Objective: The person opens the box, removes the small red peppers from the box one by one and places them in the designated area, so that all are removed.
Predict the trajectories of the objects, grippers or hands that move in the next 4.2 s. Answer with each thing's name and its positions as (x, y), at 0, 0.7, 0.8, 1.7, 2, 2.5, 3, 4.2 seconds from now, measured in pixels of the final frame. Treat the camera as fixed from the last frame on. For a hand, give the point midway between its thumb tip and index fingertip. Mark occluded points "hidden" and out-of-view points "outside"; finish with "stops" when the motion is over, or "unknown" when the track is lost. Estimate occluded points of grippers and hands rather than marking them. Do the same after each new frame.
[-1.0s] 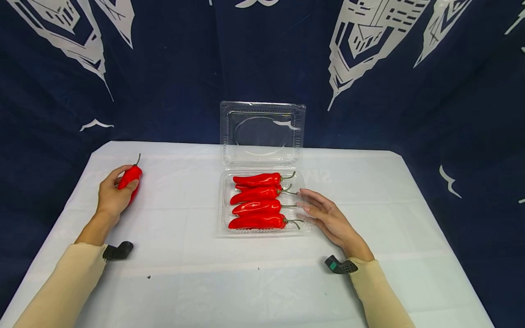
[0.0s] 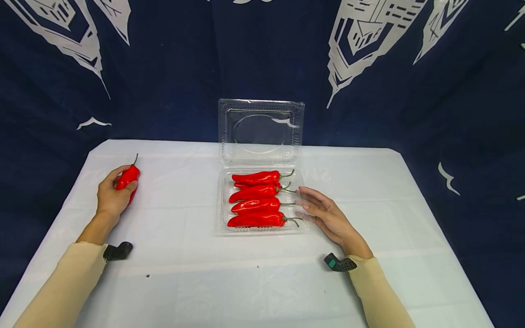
left hand: (136, 173) (135, 172) (136, 173) (141, 173) (137, 170) (154, 154) (177, 156) (237, 196)

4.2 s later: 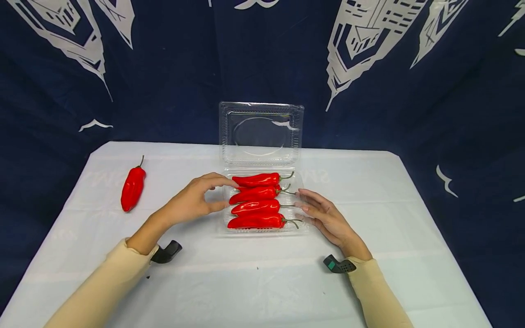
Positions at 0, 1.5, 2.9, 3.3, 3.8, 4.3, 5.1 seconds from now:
red pepper: (258, 221) (259, 221) (258, 221) (253, 218) (246, 210) (234, 200) (210, 185)
left hand: (238, 197) (264, 224) (267, 224) (262, 220) (256, 214) (248, 202) (225, 179)

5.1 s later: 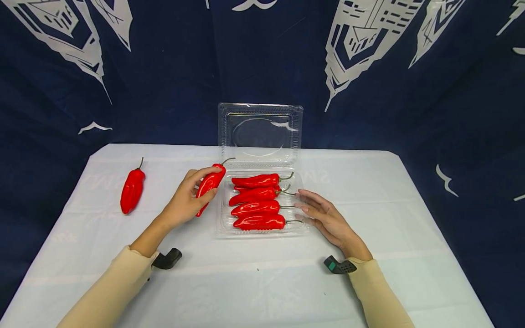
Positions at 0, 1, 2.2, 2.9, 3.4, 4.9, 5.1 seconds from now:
red pepper: (209, 186) (163, 179) (120, 172) (115, 178) (126, 183) (135, 189) (135, 189)
left hand: (224, 181) (173, 173) (128, 165) (122, 171) (132, 177) (139, 179) (140, 179)

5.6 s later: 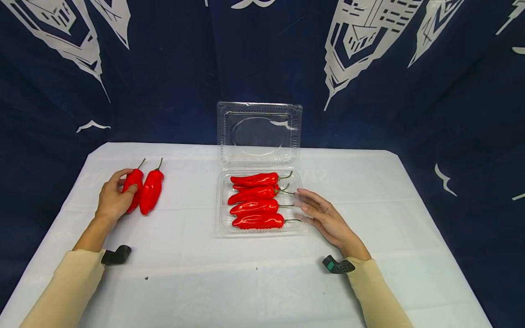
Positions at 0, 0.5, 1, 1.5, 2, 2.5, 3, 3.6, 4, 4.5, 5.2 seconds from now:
left hand: (137, 177) (133, 171) (164, 158) (208, 157) (242, 166) (259, 175) (263, 180) (265, 186) (266, 186) (267, 187) (262, 180)

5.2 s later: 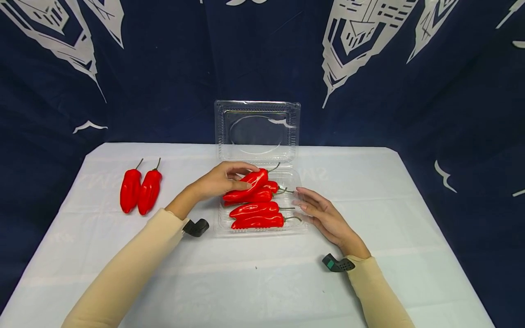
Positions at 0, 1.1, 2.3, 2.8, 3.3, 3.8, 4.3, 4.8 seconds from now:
red pepper: (149, 191) (149, 191) (149, 191) (149, 191) (146, 177) (144, 177) (144, 192) (144, 192)
red pepper: (249, 184) (189, 173) (160, 180) (163, 184) (163, 187) (162, 189) stops
left hand: (260, 179) (197, 163) (169, 176) (171, 180) (171, 182) (169, 182) (177, 180) (210, 183)

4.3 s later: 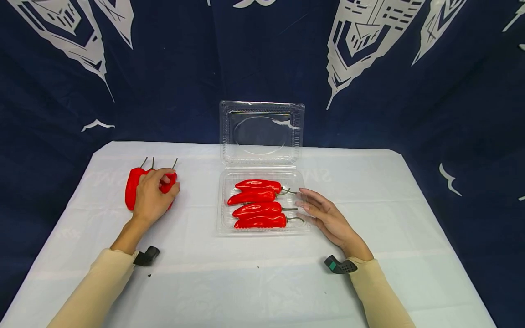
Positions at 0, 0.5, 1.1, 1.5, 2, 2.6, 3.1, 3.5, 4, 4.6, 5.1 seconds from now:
red pepper: (253, 197) (253, 197) (253, 197) (253, 197) (254, 197) (254, 198) (254, 199) (254, 200) (253, 201) (250, 191) (235, 180)
left hand: (182, 178) (214, 182) (247, 187) (262, 192) (266, 194) (266, 197) (268, 200) (269, 200) (271, 199) (268, 189) (251, 174)

